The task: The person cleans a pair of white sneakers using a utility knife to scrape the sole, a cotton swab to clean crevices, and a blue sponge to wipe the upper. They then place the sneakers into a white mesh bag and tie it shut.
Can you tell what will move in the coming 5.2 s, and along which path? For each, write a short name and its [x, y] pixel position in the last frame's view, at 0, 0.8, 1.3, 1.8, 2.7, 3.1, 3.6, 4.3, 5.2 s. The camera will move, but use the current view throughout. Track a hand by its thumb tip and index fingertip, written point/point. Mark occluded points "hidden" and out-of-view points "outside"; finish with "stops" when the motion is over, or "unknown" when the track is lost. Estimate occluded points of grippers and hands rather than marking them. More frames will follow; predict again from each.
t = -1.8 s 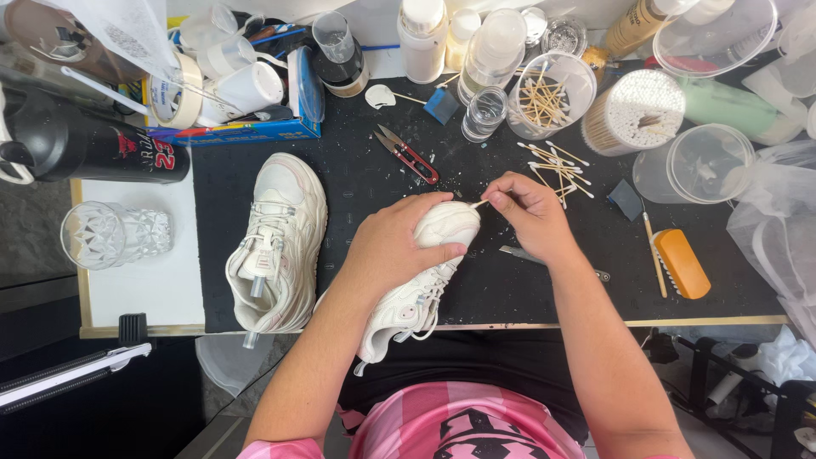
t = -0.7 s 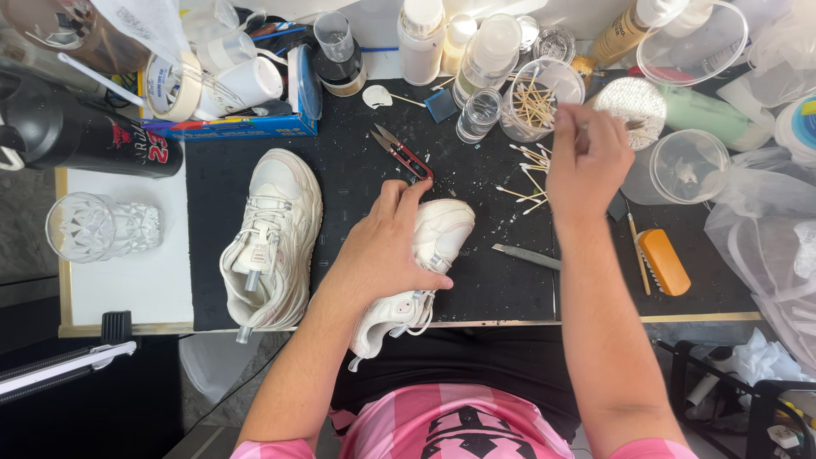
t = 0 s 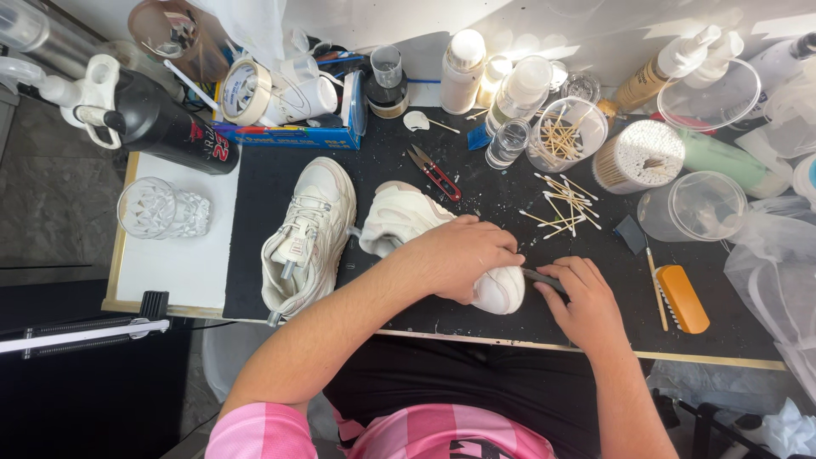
white sneaker: [440, 246] [400, 220] [405, 217] stops
gray and red utility knife: [551, 282] [521, 270] [509, 270] [513, 262] [516, 262] [518, 264] stops
left hand: [465, 297]/[519, 263] [451, 226]/[454, 205] [461, 259]/[440, 203] [457, 240]/[458, 211] stops
right hand: [539, 287]/[543, 270] [493, 266]/[487, 252] [484, 269]/[481, 258] [480, 265]/[479, 254] [480, 264]/[479, 256] [480, 265]/[481, 259] [481, 267]/[481, 261] stops

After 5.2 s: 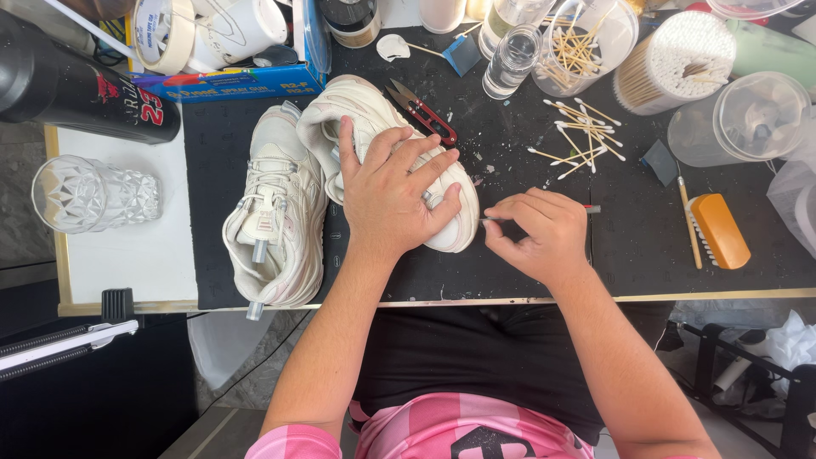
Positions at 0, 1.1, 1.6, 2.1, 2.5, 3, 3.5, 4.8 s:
gray and red utility knife: [539, 217] [539, 225] [540, 225] [535, 231] [535, 234] [519, 253] [516, 250] [545, 234]
right hand: [490, 218]/[493, 215] [486, 227]/[491, 222] [490, 223]/[496, 219] [486, 232]/[492, 228] [485, 236]/[490, 231] [481, 241]/[484, 235] [473, 249]/[477, 244] [580, 176]/[584, 168]

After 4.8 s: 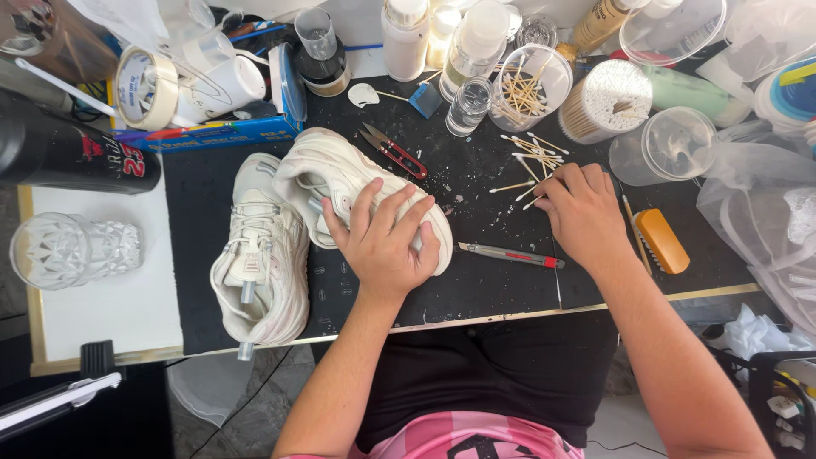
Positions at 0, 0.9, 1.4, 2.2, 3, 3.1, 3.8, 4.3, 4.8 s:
wooden cotton swab: [533, 201] [504, 92] [496, 83] [488, 80] [505, 107] [504, 105] [497, 88] [504, 99] [518, 122]
right hand: [541, 205]/[544, 198] [527, 96]/[513, 93] [502, 91]/[501, 78] [491, 97]/[483, 67] [511, 108]/[514, 93] [508, 105]/[514, 91] [505, 95]/[500, 87] [509, 104]/[510, 96] [528, 139]/[525, 130]

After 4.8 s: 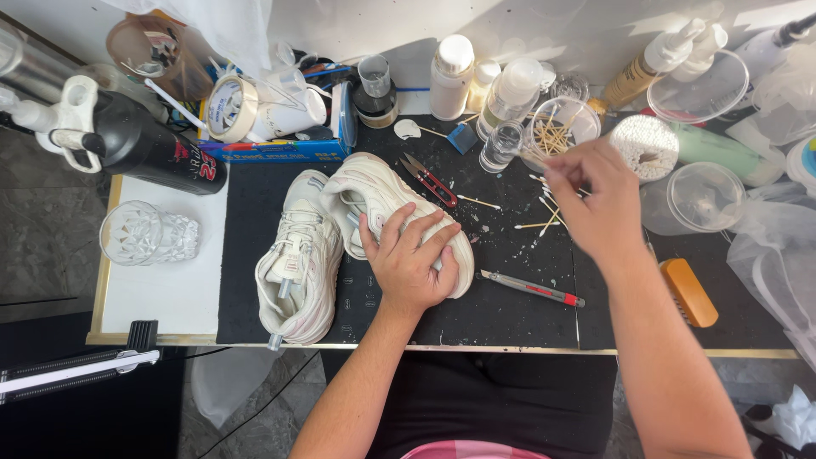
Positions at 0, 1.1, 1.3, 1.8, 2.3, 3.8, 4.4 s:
wooden cotton swab: [544, 163] [492, 271] [492, 271] [495, 272] [494, 270] [541, 179] [499, 193]
right hand: [553, 179]/[551, 171] [490, 276]/[489, 274] [490, 280]/[490, 277] [491, 281]/[492, 278] [490, 274]/[491, 273] [541, 182]/[544, 180] [513, 293]/[515, 276]

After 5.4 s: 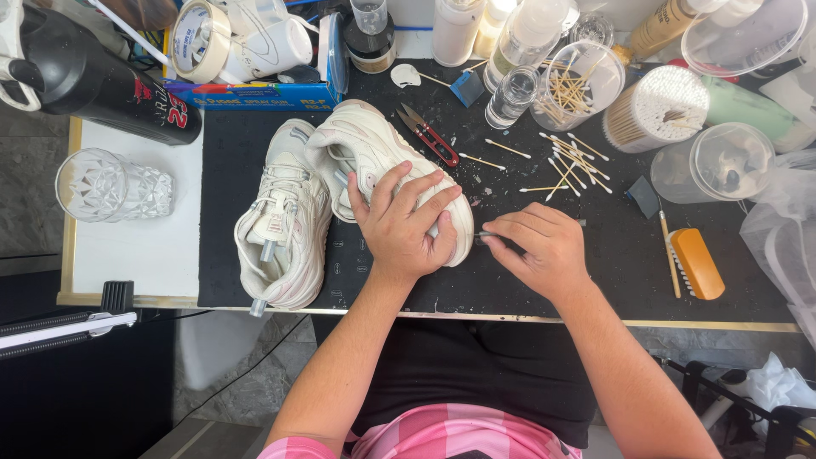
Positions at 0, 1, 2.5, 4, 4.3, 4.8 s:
white sneaker: [390, 182] [391, 182] [399, 192] [466, 270] [464, 336] [453, 344]
gray and red utility knife: [527, 231] [529, 241] [577, 234] [588, 228] stops
left hand: [444, 214]/[459, 190] [446, 212]/[458, 190] [424, 169]/[405, 166] [492, 416]/[468, 341] [471, 285]/[443, 228] [461, 265]/[473, 252]
right hand: [487, 240]/[488, 229] [488, 247]/[491, 239] [558, 224]/[558, 207] [544, 194]/[516, 188] [468, 238]/[459, 237] [548, 219]/[551, 216]

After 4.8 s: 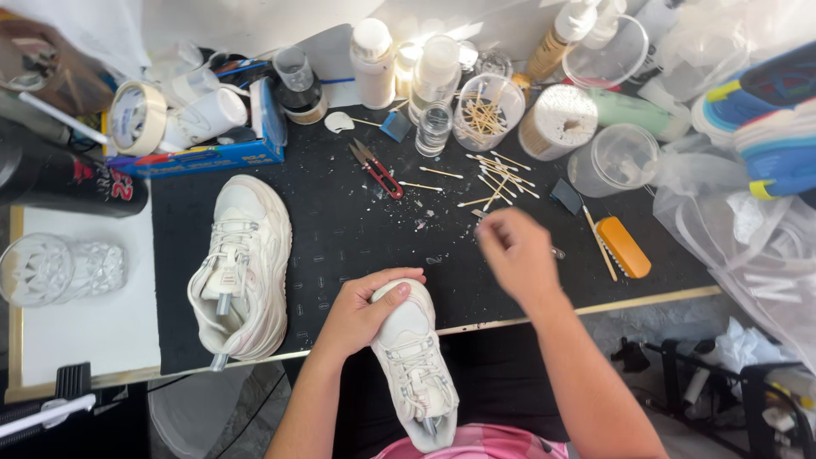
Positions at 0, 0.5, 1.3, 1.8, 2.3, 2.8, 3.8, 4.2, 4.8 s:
white sneaker: [414, 363] [422, 361] [433, 353] [434, 354] [449, 356] [435, 339] [432, 346] stops
blue and gray sponge: [566, 196] [559, 194] [474, 265] [488, 252] [487, 247] [452, 278] [440, 288] [434, 298] [464, 282]
left hand: [408, 286]/[419, 272] [425, 290]/[433, 273] [445, 308]/[443, 268] [433, 285]/[447, 279] [443, 330]/[463, 271] [411, 285]/[426, 253] [400, 277]/[428, 258] [404, 274]/[428, 257] [414, 322]/[428, 257]
right hand: [482, 231]/[484, 227] [555, 201]/[567, 193] [483, 261]/[473, 250] [495, 254]/[493, 233] [495, 252]/[486, 229] [452, 301]/[435, 263] [436, 301]/[430, 285] [425, 305]/[419, 293] [457, 280]/[456, 270]

